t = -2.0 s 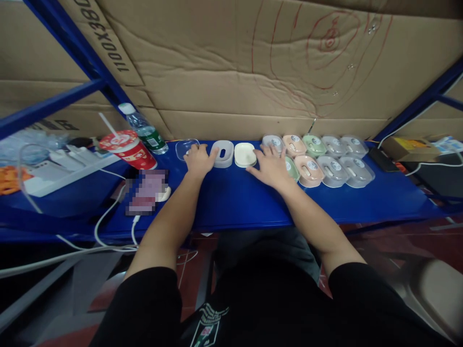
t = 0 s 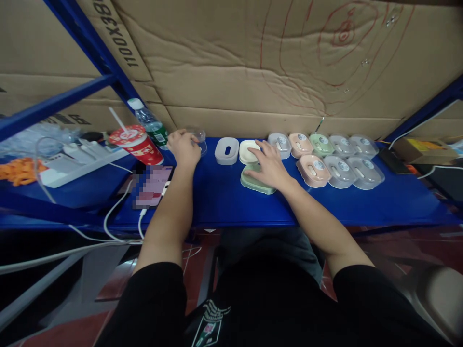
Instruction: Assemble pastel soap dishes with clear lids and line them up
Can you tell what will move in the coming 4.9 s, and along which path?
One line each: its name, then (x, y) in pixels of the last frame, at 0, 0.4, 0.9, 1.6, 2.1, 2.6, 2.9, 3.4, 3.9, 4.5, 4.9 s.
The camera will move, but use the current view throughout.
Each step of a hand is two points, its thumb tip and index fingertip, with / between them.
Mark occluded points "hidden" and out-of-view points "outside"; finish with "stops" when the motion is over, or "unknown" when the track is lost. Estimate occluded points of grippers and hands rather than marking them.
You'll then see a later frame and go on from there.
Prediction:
green soap dish body: (258, 179) (258, 179) (258, 178) (251, 161) (254, 149) (240, 133) (226, 141) (228, 143) (232, 138) (227, 140) (228, 145)
left hand: (194, 144)/(197, 144) (207, 150)/(201, 151) (206, 144)/(199, 142) (249, 154)/(248, 154) (253, 165)/(245, 171) (234, 147)/(229, 138) (223, 154)/(222, 149) (227, 159)/(226, 153) (220, 136)/(211, 132) (214, 147)/(210, 140) (223, 144)/(215, 141)
right hand: (247, 172)/(247, 150) (245, 179)/(246, 160) (246, 190)/(245, 163) (245, 173)/(247, 145) (248, 162)/(256, 128) (245, 165)/(246, 136) (251, 174)/(250, 162) (242, 197)/(240, 180) (246, 199)/(241, 169) stops

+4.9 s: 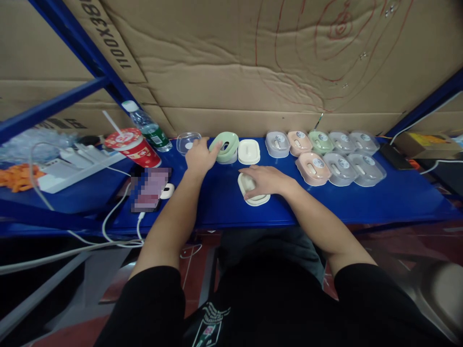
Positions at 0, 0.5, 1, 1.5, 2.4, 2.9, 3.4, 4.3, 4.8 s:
green soap dish body: (225, 146) (225, 139) (225, 142) (222, 141) (215, 141) (213, 140) (219, 140) (214, 141) (214, 141)
grey soap dish body: (228, 159) (228, 159) (230, 158) (228, 156) (222, 156) (219, 154) (220, 155) hidden hidden
cream soap dish base: (249, 151) (249, 151) (249, 151) (249, 151) (247, 160) (244, 159) stops
cream soap dish base: (254, 188) (249, 188) (247, 188) (245, 179) (247, 147) (245, 146) (248, 145) (244, 147) (244, 147)
clear plastic lid: (277, 141) (277, 141) (277, 141) (277, 141) (277, 141) (277, 141) (277, 141) (272, 141) (242, 149)
left hand: (220, 144)/(212, 142) (229, 151)/(220, 142) (230, 156)/(220, 145) (227, 157)/(217, 146) (222, 158)/(214, 147) (219, 156)/(210, 146) (220, 155)/(210, 143) (223, 150)/(211, 135) (225, 144)/(228, 143)
right hand: (244, 198)/(237, 171) (246, 203)/(234, 178) (248, 211)/(233, 181) (247, 194)/(245, 190) (251, 164)/(249, 149) (250, 162)/(248, 149) (251, 161)/(243, 150) (263, 145)/(269, 134) (252, 150)/(245, 141)

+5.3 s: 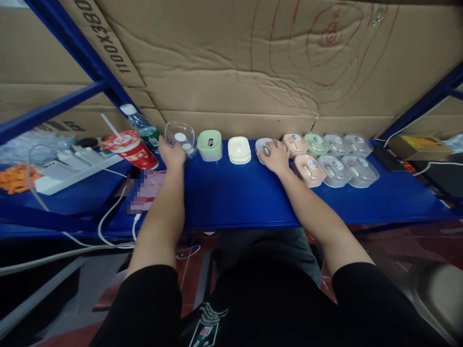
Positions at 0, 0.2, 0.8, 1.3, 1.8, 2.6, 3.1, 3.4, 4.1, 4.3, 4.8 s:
grey soap dish body: (267, 150) (267, 150) (258, 136) (253, 137) (251, 138) (246, 140) (206, 119) (206, 135) (210, 135) stops
cream soap dish base: hidden hidden hidden (249, 142) (235, 136) (232, 143) (232, 143) (233, 145) stops
left hand: (179, 142)/(170, 136) (178, 142)/(167, 136) (217, 145)/(214, 141) (248, 160)/(244, 161) (236, 155)/(239, 152) (246, 166)/(250, 157) (213, 144)/(216, 136) (209, 148)/(214, 141) (231, 154)/(232, 145) (239, 160)/(243, 148) (240, 162)/(241, 148)
right hand: (259, 153)/(265, 144) (257, 160)/(264, 149) (255, 145)/(259, 132) (253, 147)/(257, 131) unknown

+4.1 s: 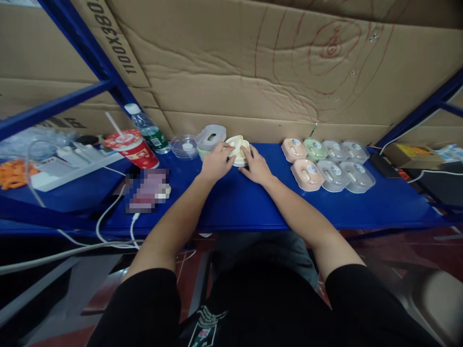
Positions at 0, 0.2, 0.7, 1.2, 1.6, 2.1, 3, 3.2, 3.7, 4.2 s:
pink soap dish body: (294, 149) (294, 149) (294, 149) (294, 149) (294, 149) (294, 149) (294, 149) (295, 149) (268, 153) (259, 159)
clear plastic lid: (294, 147) (294, 147) (294, 147) (294, 147) (294, 147) (294, 147) (294, 147) (295, 146) (268, 149) (260, 151)
left hand: (233, 156)/(234, 147) (240, 163)/(244, 150) (240, 164)/(242, 151) (230, 154)/(229, 144) (214, 148)/(214, 142) (214, 147)/(211, 140) (211, 140)/(206, 134) (220, 144)/(217, 139) (219, 143)/(217, 140) (224, 147)/(221, 142)
right hand: (240, 169)/(241, 147) (241, 168)/(242, 146) (240, 170)/(243, 147) (239, 171)/(240, 148) (240, 171)/(238, 148) (239, 166)/(239, 154) (260, 152)/(267, 138) (268, 157)/(279, 142) (259, 161)/(264, 146) (251, 154)/(258, 143)

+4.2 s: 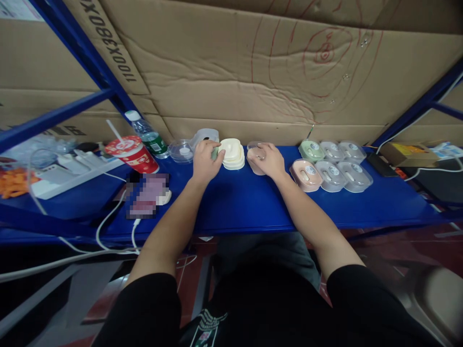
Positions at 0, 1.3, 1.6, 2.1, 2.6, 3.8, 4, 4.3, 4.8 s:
pink soap dish body: (258, 161) (259, 159) (260, 153) (251, 146) (254, 142) (254, 145) (254, 145) (257, 144) (252, 145)
cream soap dish base: hidden hidden hidden hidden (246, 150) (208, 135) (208, 135) (207, 136) (205, 137)
clear plastic lid: (258, 153) (182, 147) stops
left hand: (223, 151)/(220, 146) (171, 142)/(164, 137) (201, 142)/(199, 138) (248, 166)/(245, 165) (245, 164)/(242, 163) (207, 148)/(204, 147) (206, 147)/(201, 144) (208, 148)/(203, 141) (248, 166)/(250, 164)
right hand: (250, 157)/(256, 145) (247, 169)/(253, 156) (249, 162)/(255, 150) (246, 152)/(255, 138) (243, 150)/(257, 131) (251, 154)/(258, 135) (252, 152)/(258, 135) (261, 148)/(260, 136) (259, 146)/(252, 139)

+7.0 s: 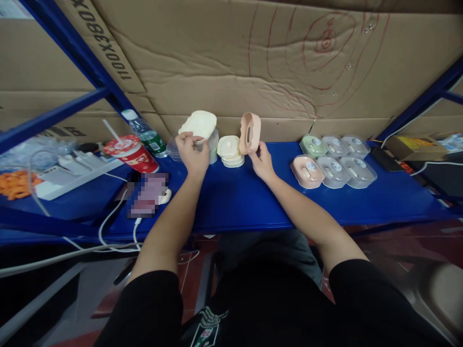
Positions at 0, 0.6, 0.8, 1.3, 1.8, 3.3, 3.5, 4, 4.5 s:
pink soap dish body: (250, 133) (253, 131) (253, 130) (219, 120) (202, 134) stops
pink soap dish body: (307, 172) (307, 172) (307, 172) (307, 172) (307, 172) (307, 172) (307, 172) (307, 172) (262, 174)
cream soap dish base: (198, 126) (231, 147) stops
clear plastic lid: (307, 168) (307, 168) (307, 168) (307, 168) (307, 168) (244, 161) (177, 120) (177, 147) (177, 144)
left hand: (204, 144)/(202, 142) (234, 151)/(234, 148) (239, 154)/(238, 145) (217, 144)/(220, 134) (203, 146)/(205, 140) (232, 155)/(234, 152) (168, 132)/(169, 126) (171, 136)/(171, 140) (231, 157)/(226, 142)
right hand: (247, 148)/(250, 144) (249, 146)/(253, 143) (249, 145)/(253, 142) (236, 159)/(242, 141) (239, 160)/(241, 143) (255, 159)/(249, 148) (261, 156)/(259, 135) (263, 175)/(261, 154) (261, 188)/(253, 164)

